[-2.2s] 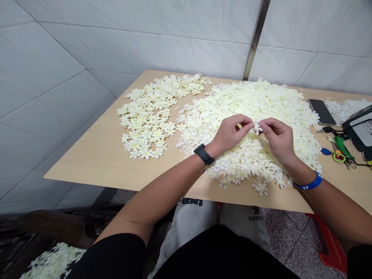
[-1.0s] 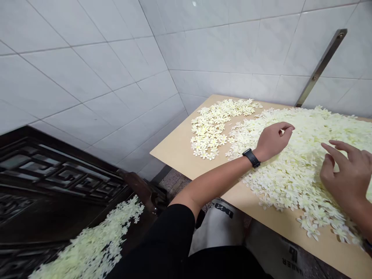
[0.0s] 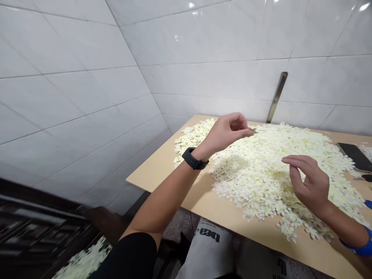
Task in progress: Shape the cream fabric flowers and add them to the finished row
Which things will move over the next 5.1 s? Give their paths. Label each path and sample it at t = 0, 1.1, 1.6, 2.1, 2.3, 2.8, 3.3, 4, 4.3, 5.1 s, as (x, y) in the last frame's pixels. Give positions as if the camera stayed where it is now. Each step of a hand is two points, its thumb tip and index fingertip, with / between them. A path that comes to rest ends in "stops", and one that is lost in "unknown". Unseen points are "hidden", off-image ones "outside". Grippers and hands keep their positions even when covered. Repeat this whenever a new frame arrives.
cream fabric flower: hidden (298, 104) (299, 104) (300, 103) (297, 112) (304, 107) (303, 109) (301, 109) (301, 107) (292, 113)
left hand: (254, 133)/(245, 130) (311, 108)/(297, 118) (305, 98)/(291, 118) (304, 103)/(299, 114) (308, 119)/(295, 123) (314, 110)/(302, 122) (326, 115)/(303, 126) (317, 118)/(302, 122) (316, 109)/(299, 126) (311, 103)/(295, 127)
right hand: (291, 167)/(283, 163) (299, 110)/(300, 124) (302, 100)/(307, 125) (299, 100)/(306, 112) (295, 110)/(301, 116) (306, 98)/(316, 116) (309, 97)/(315, 114) (301, 106)/(301, 109) (296, 109)/(302, 112) (291, 106)/(304, 115)

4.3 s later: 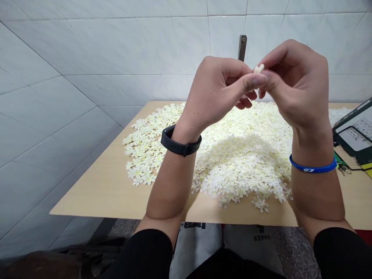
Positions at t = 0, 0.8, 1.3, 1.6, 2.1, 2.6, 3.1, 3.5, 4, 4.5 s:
cream fabric flower: (259, 71) (250, 83) (254, 74) (248, 73) (258, 73) (251, 82) (251, 75) (257, 67) (255, 72) (255, 62)
left hand: (276, 71)/(259, 99) (269, 64)/(255, 101) (267, 68)/(258, 96) (271, 72)/(248, 105) (272, 83)/(256, 102) (264, 82)/(255, 108) (253, 70)/(256, 89) (262, 77)/(250, 93) (253, 75)/(258, 75) (249, 67)/(257, 64)
right hand: (252, 75)/(261, 80) (247, 71)/(264, 84) (252, 68)/(267, 81) (246, 73)/(255, 85) (254, 68)/(261, 76) (245, 80)/(258, 88) (251, 67)/(255, 66) (257, 73)/(262, 75) (253, 67)/(262, 74) (251, 72)/(256, 70)

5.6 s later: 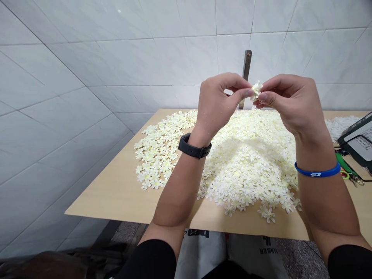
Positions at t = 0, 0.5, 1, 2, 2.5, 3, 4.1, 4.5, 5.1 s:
cream fabric flower: (256, 91) (243, 142) (243, 153) stops
left hand: (260, 85)/(251, 96) (239, 138)/(238, 140) (243, 151)/(242, 154) (244, 151)/(240, 156) (241, 150)/(240, 148) (242, 152)/(241, 156) (243, 154)/(242, 156) stops
right hand: (253, 97)/(259, 95) (245, 145)/(247, 143) (243, 157)/(245, 156) (244, 159)/(245, 157) (244, 157)/(247, 155) (242, 160)/(246, 158) (242, 160)/(245, 158) (242, 160)/(246, 158) (246, 158)/(247, 157)

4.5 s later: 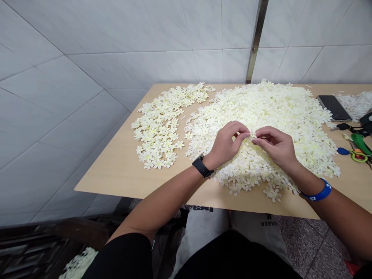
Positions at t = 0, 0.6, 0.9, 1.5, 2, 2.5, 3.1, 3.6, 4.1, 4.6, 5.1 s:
left hand: (251, 132)/(249, 136) (251, 136)/(250, 137) (250, 137)/(249, 136) (254, 136)/(253, 133) (247, 136)/(252, 134) (257, 136)/(245, 140) (252, 132)/(246, 135) (255, 136)/(257, 131) (254, 135)/(249, 142) (246, 133)/(249, 135) (258, 139)/(256, 134)
right hand: (251, 141)/(255, 138) (254, 139)/(256, 138) (254, 141)/(250, 135) (256, 137)/(255, 133) (260, 139)/(258, 137) (252, 136)/(254, 138) (256, 133)/(258, 135) (259, 134)/(261, 140) (251, 139)/(254, 139) (258, 134)/(259, 135) (257, 134)/(259, 139)

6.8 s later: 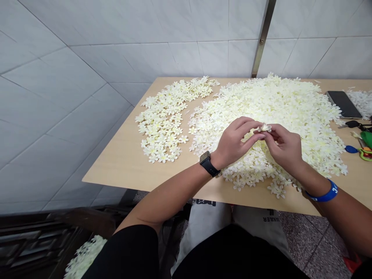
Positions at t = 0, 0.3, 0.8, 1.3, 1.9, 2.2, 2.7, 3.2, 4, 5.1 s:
cream fabric flower: (264, 128) (260, 130) (261, 133) (260, 132) (261, 133) (260, 131) (260, 131) (255, 126) (257, 128) (261, 131)
left hand: (265, 136)/(263, 129) (260, 130)/(259, 131) (260, 131)/(261, 136) (262, 129)/(257, 133) (262, 132)/(261, 134) (265, 129)/(259, 134) (263, 128)/(258, 132) (257, 122)/(252, 126) (260, 125)/(253, 130) (255, 133)/(260, 129)
right hand: (264, 133)/(259, 130) (259, 136)/(257, 133) (257, 136)/(261, 132) (258, 134)/(263, 132) (259, 133)/(263, 130) (261, 134)/(262, 128) (265, 133)/(262, 135) (270, 127)/(269, 124) (268, 125)/(271, 122) (261, 134)/(259, 137)

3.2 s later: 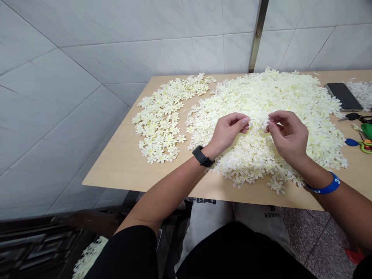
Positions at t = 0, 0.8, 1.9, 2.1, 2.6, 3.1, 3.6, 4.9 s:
cream fabric flower: (252, 122) (255, 124) (259, 127) (258, 127) (260, 127) (260, 128) (259, 128) (255, 123)
left hand: (254, 118)/(250, 123) (258, 121)/(251, 126) (252, 129)/(258, 125) (251, 129)/(257, 126) (253, 129)/(256, 126) (252, 129)/(258, 126) (257, 130)/(256, 129) (252, 123)/(250, 126)
right hand: (268, 123)/(267, 120) (266, 121)/(269, 117) (259, 130)/(258, 134) (259, 130)/(258, 133) (262, 129)/(259, 133) (262, 130)/(260, 132) (258, 131)/(259, 134) (271, 122)/(271, 116)

